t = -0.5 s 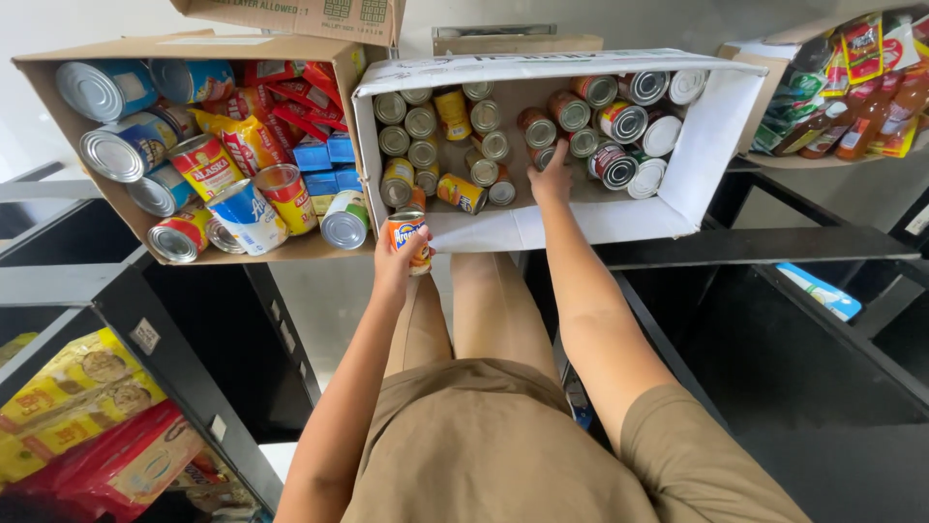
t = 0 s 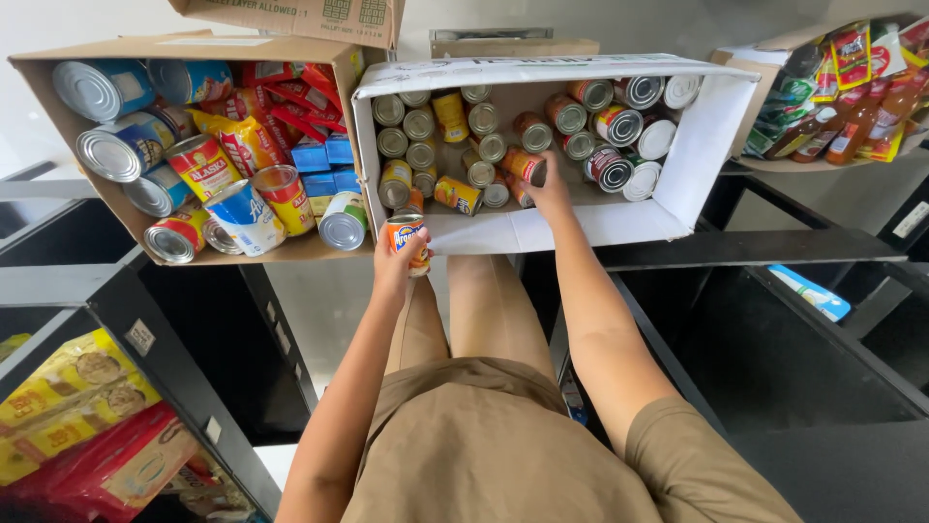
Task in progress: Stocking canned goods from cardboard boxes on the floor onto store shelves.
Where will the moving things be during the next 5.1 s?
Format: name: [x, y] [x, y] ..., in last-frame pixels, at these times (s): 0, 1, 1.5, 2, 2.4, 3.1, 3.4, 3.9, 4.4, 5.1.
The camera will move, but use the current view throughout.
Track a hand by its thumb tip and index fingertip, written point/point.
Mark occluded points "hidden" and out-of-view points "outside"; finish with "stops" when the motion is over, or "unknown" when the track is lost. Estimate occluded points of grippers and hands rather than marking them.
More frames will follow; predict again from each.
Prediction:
orange can with blue lettering: [409, 243] [415, 240] [392, 244] [356, 243] [356, 242] [333, 254] [331, 253] [350, 254] [417, 252] [430, 257]
orange can with red logo: [524, 166] [538, 165] [535, 175] [454, 178] [425, 148] [392, 131] stops
orange can with red logo: [518, 189] [531, 189] [513, 207] [440, 220] [414, 189] [414, 171] [414, 163] stops
orange can with blue lettering: [495, 190] [495, 190] [495, 190] [495, 190] [495, 190] [495, 190] [495, 190] [421, 206] [459, 234] [457, 242]
left hand: [423, 232]/[414, 225] [429, 229]/[420, 221] [403, 233]/[397, 227] [363, 231]/[354, 218] [354, 223]/[360, 221] [336, 228]/[336, 226] [337, 231]/[331, 226] [373, 257]/[358, 231] [439, 266]/[419, 236] [467, 264]/[466, 211]
right hand: [520, 183]/[542, 153] [528, 178]/[556, 151] [521, 198]/[548, 169] [445, 205]/[464, 168] [412, 175]/[437, 140] [392, 160]/[405, 115] [425, 194]/[442, 180] [408, 222]/[424, 195] [469, 236]/[470, 231] [461, 227]/[466, 206]

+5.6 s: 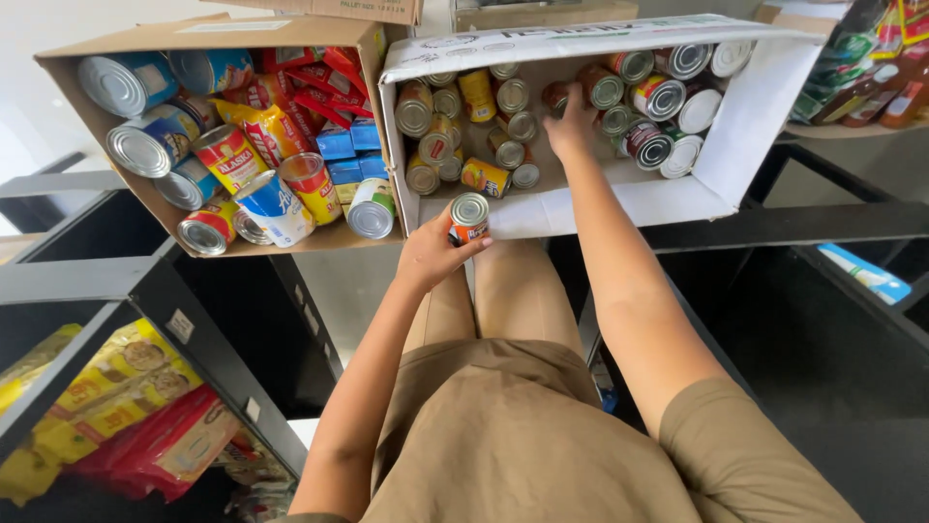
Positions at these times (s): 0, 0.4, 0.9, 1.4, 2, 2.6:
orange can with blue lettering: [464, 247] [469, 248] [471, 247] [470, 245] [471, 243] [447, 270]
small red can with yellow lettering: [559, 99] [555, 129] [568, 121] [565, 103] [570, 111] [572, 108]
left hand: [489, 243]/[469, 208] [492, 245]/[472, 221] [494, 244]/[473, 218] [494, 244]/[475, 217] [496, 240]/[474, 214] [478, 226]/[471, 216]
right hand: [542, 117]/[571, 80] [550, 145]/[576, 121] [565, 133]/[611, 97] [555, 121]/[595, 80] [567, 117]/[583, 77] [572, 112]/[603, 48]

